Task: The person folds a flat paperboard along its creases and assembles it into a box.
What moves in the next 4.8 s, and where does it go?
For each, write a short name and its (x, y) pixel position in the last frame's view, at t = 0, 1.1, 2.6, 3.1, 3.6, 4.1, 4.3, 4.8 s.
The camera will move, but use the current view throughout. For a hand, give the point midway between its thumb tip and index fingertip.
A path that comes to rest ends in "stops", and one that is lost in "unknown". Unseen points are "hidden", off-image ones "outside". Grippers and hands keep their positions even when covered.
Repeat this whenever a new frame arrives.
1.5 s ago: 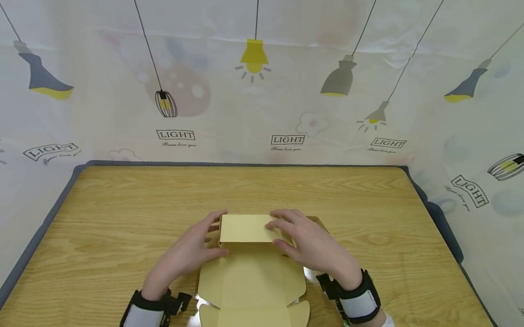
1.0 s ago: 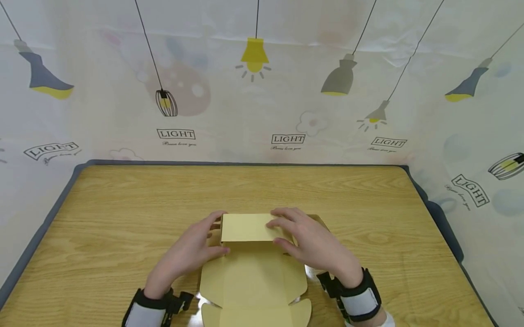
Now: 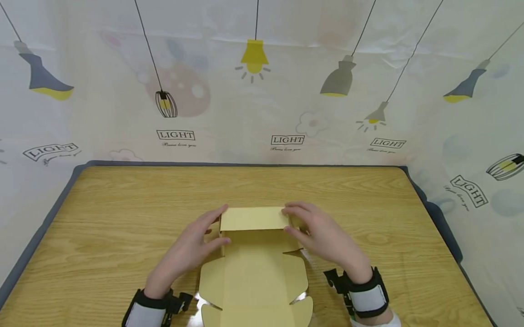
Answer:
right hand: (282, 218) (285, 223) (302, 236) (300, 234) (297, 229) (293, 229) (294, 233) (290, 236)

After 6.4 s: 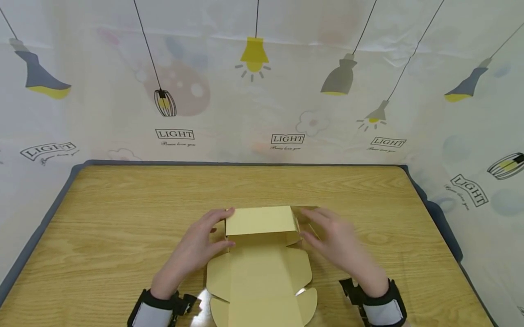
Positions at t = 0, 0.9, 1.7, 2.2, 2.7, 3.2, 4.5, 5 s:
right hand: (299, 218) (307, 218) (305, 227) (309, 226) (306, 239) (307, 245) (300, 256) (293, 235)

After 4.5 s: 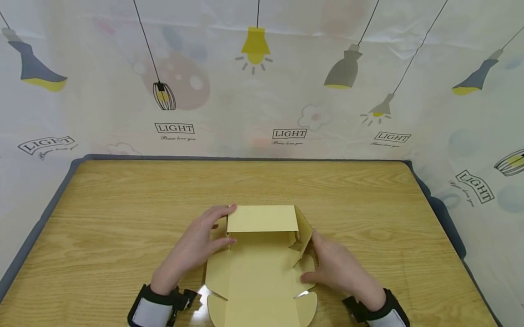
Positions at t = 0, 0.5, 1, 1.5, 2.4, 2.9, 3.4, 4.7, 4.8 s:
right hand: (302, 253) (295, 231) (285, 226) (287, 221) (291, 216) (293, 216) (294, 216) (289, 227) (289, 227)

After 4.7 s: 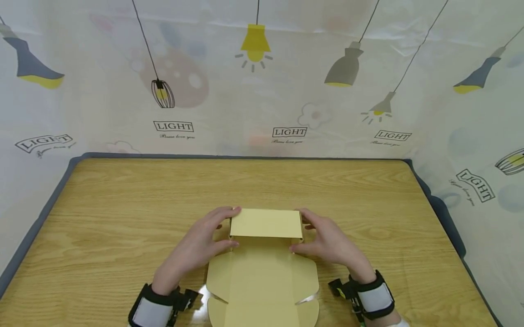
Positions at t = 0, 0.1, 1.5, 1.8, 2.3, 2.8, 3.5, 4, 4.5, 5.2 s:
yellow paperboard box: (264, 259) (263, 259) (252, 245) (253, 241) (260, 240) (258, 238) (257, 235) (258, 237) (260, 236) (265, 233)
left hand: (242, 223) (242, 223) (225, 210) (223, 208) (232, 215) (231, 211) (230, 221) (226, 213) (230, 204) (235, 227)
right hand: (289, 226) (288, 226) (296, 233) (295, 234) (302, 221) (308, 230) (306, 216) (311, 213) (303, 249) (308, 216)

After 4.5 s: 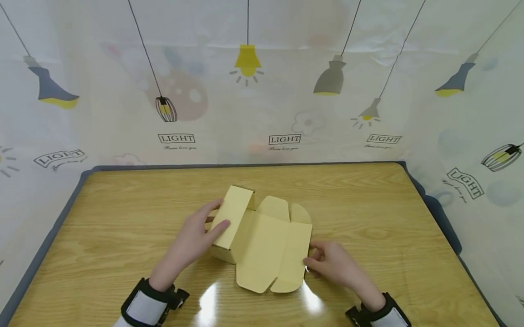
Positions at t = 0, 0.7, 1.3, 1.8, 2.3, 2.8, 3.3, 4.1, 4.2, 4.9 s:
yellow paperboard box: (259, 238) (264, 235) (265, 233) (268, 232) (268, 230) (272, 231) (272, 231) (262, 230) (260, 230) (256, 222)
left hand: (229, 208) (235, 229) (228, 210) (233, 212) (238, 229) (233, 225) (224, 217) (223, 209) (221, 207) (214, 204)
right hand: (301, 250) (305, 218) (315, 222) (314, 225) (304, 198) (304, 195) (306, 215) (298, 209) (297, 206) (295, 203)

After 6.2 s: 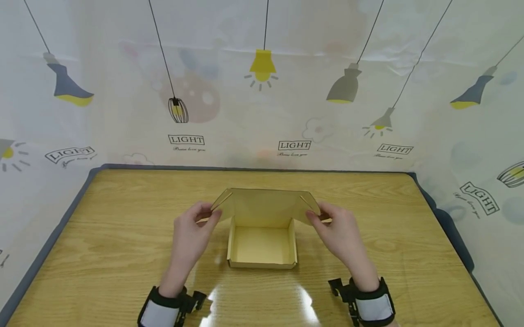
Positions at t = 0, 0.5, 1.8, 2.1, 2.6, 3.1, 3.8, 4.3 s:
left hand: (224, 208) (231, 209) (233, 209) (235, 210) (237, 215) (239, 218) (240, 215) (240, 209)
right hand: (305, 211) (302, 211) (295, 208) (294, 211) (294, 212) (295, 216) (294, 219) (296, 210)

